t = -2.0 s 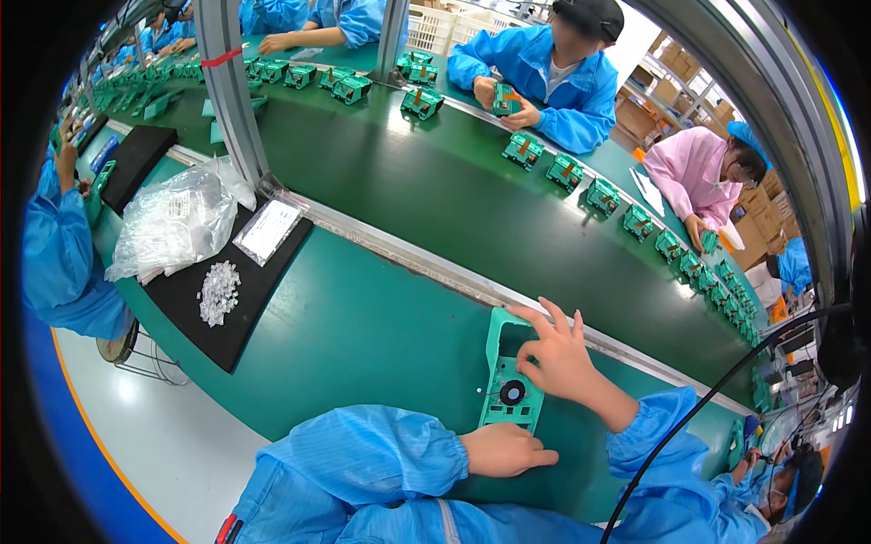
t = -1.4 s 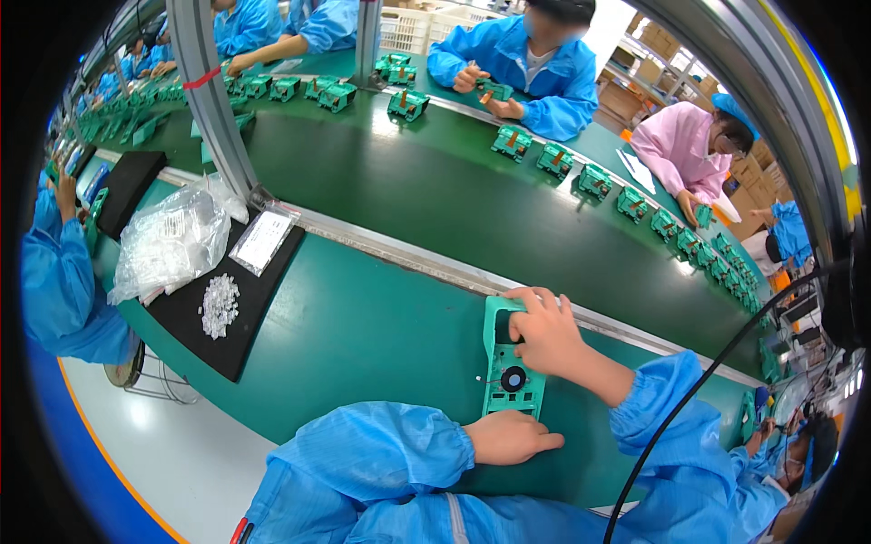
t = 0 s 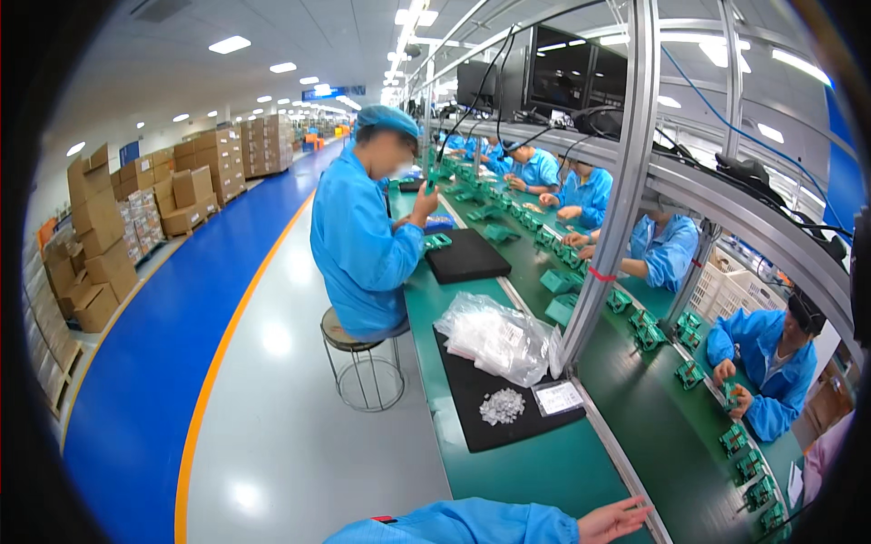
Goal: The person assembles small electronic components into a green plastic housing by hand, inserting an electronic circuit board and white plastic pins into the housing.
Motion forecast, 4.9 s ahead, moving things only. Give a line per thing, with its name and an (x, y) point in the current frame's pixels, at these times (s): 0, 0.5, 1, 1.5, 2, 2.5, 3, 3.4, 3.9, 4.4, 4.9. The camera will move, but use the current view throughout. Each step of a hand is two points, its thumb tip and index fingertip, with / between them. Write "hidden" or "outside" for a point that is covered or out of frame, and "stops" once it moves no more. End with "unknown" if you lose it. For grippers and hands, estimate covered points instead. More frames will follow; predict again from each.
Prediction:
green plastic housing: (562, 310) (562, 310) (562, 310) (562, 310) (562, 310) (562, 310) (562, 310) (562, 310) (562, 310) (580, 322) (681, 420)
left hand: (634, 506)/(643, 497) (617, 509)/(631, 499) (620, 508)/(632, 502) (624, 514)/(633, 517) (607, 510)/(614, 514) (609, 510)/(614, 515) (610, 503)/(618, 508) (602, 502)/(612, 488) (606, 469)/(616, 472) (577, 333)/(571, 329) (656, 407)/(663, 405)

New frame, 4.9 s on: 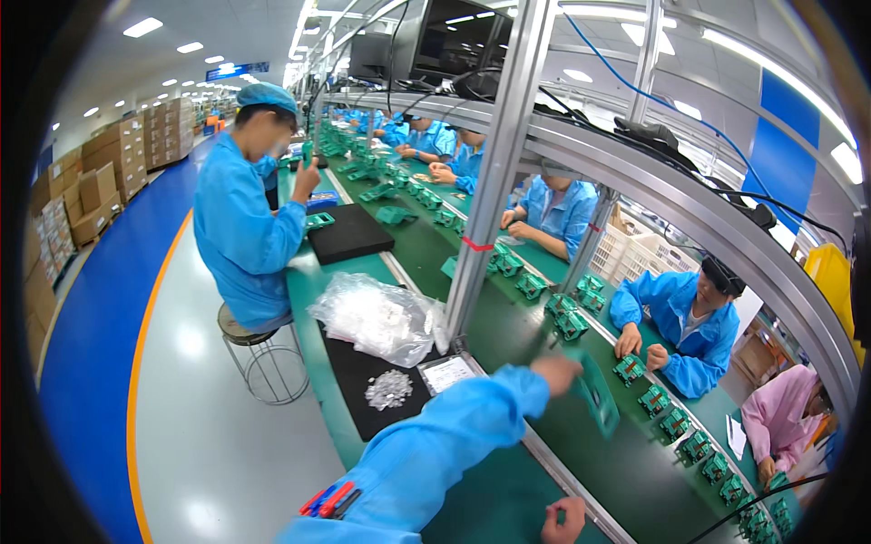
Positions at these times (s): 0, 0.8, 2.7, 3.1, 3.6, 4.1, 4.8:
green plastic housing: (595, 392) outside hidden hidden hidden hidden hidden
left hand: (565, 378)/(573, 375) outside (525, 489)/(538, 491) (548, 497)/(557, 506) (547, 501)/(559, 510) (546, 504)/(554, 509) (545, 504)/(550, 508)
right hand: (556, 509)/(558, 509) outside unknown

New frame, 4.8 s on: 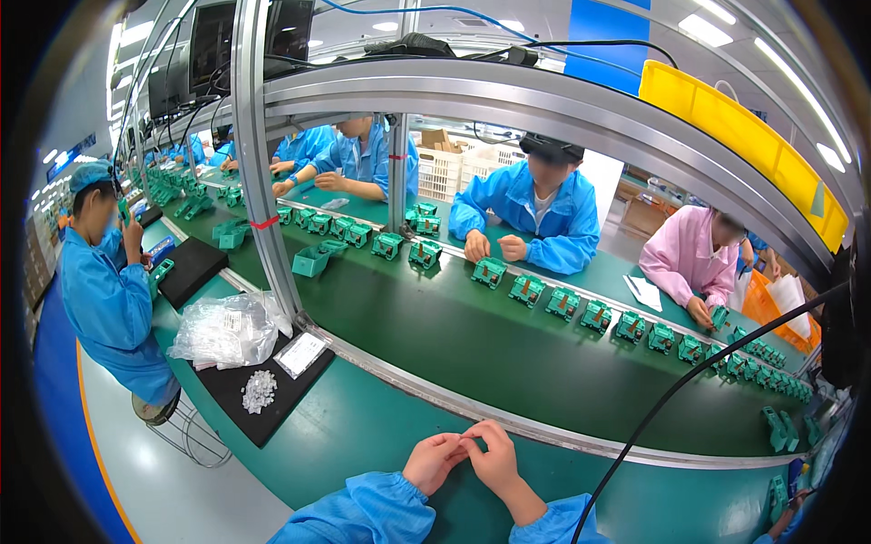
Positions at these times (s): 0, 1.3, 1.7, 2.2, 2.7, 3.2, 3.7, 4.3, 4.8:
green plastic housing: (317, 257) (325, 256) (359, 257) (467, 485) (473, 486) (471, 482) (470, 482) (468, 487) (486, 492)
left hand: (455, 438)/(463, 439) (329, 267)/(326, 256) (342, 265)/(341, 266) (425, 429)/(452, 429) outside outside outside outside/(525, 542) (480, 499)/(491, 497)
right hand: (464, 441)/(468, 438) (483, 445)/(485, 444) (477, 447)/(482, 446) (529, 469)/(529, 472) (502, 472)/(505, 472) (500, 467)/(503, 469) (501, 468)/(504, 467) (495, 464)/(499, 456) (559, 477)/(549, 472)

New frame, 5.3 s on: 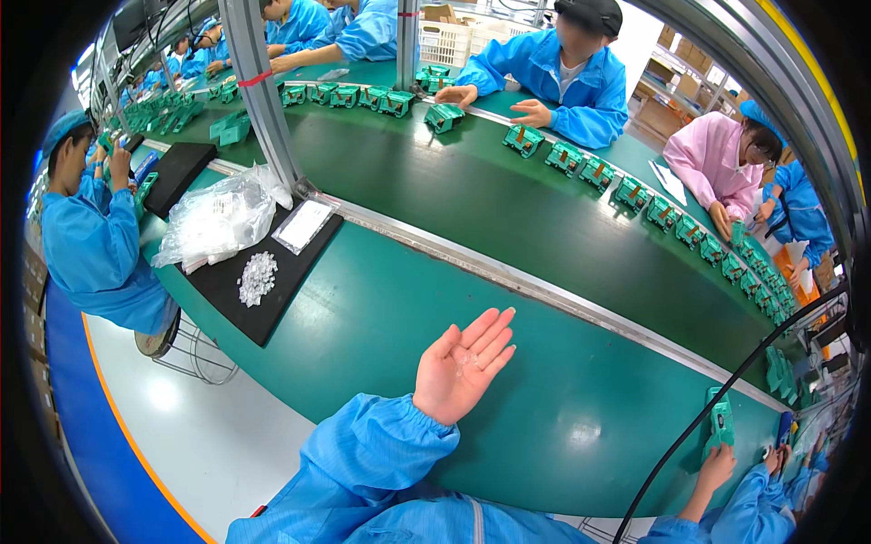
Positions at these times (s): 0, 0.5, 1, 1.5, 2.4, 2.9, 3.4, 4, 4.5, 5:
green plastic housing: (719, 422) (775, 437) (775, 437) (775, 437) (775, 437) (775, 437) (775, 437) (775, 437) hidden hidden
handful of small white plastic pins: (465, 364) (465, 379) (468, 372) hidden hidden (448, 363) (445, 362) (441, 362) (228, 307) hidden
left hand: (456, 324)/(493, 312) (456, 320)/(513, 320) (479, 332)/(505, 330) (491, 340)/(503, 336) (476, 329)/(487, 327) (446, 315)/(462, 290) unknown
right hand: (713, 452)/(722, 446) (491, 374)/(491, 364) (505, 346)/(507, 344) (503, 345)/(508, 342) (508, 343)/(512, 343) (517, 339)/(522, 340) (464, 388)/(470, 387) (459, 387)/(462, 384) (489, 369)/(494, 370) (490, 365)/(496, 366)

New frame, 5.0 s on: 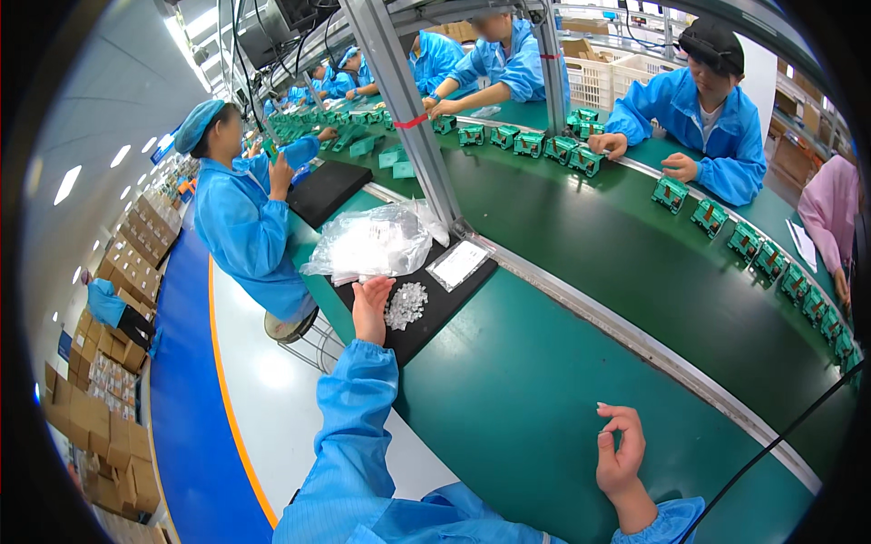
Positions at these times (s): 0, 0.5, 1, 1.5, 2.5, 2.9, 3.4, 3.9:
left hand: (353, 283)/(382, 279) (373, 294)/(374, 286) (393, 331)/(383, 322) (380, 330)/(378, 324) (624, 412)/(642, 397) (622, 398)/(630, 392) (595, 259)/(593, 259) (647, 380)/(651, 389)
right hand: (603, 430)/(607, 432) (605, 429)/(608, 431) (603, 431)/(608, 433) (603, 432)/(607, 434) (637, 407)/(635, 409) (632, 409)/(634, 408) (492, 494)/(488, 485) (650, 388)/(657, 381)

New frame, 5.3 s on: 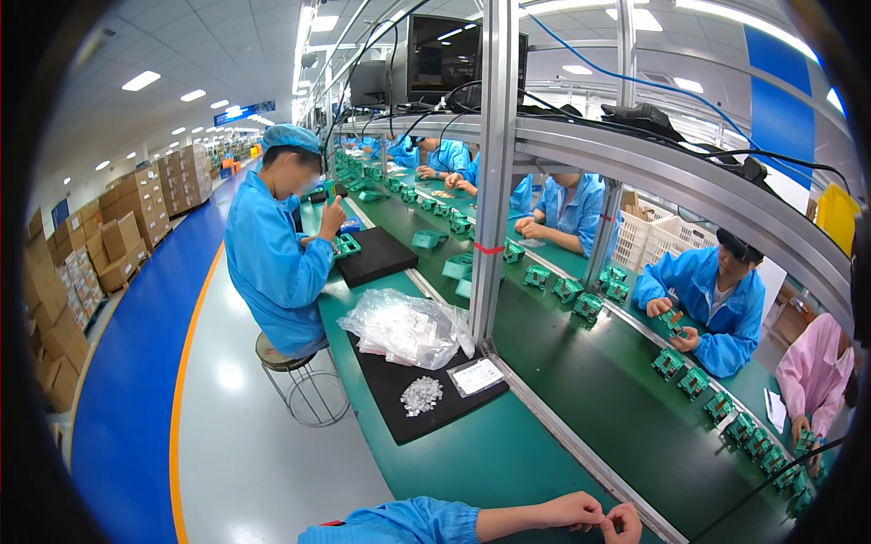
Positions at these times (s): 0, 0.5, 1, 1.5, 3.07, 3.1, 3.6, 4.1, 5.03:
green plastic housing: (464, 288) (464, 288) (464, 288) (464, 288) (587, 321) (598, 328) outside outside outside
left hand: (603, 517)/(590, 527) (606, 517)/(601, 524) (603, 524)/(605, 519) (601, 523)/(604, 517) (571, 327)/(573, 323) (579, 339)/(583, 336) outside outside outside
right hand: (605, 519)/(611, 521) (614, 516)/(615, 520) (613, 517)/(616, 517) (613, 514)/(615, 516) (639, 521)/(639, 520) (648, 521)/(648, 520) outside outside outside

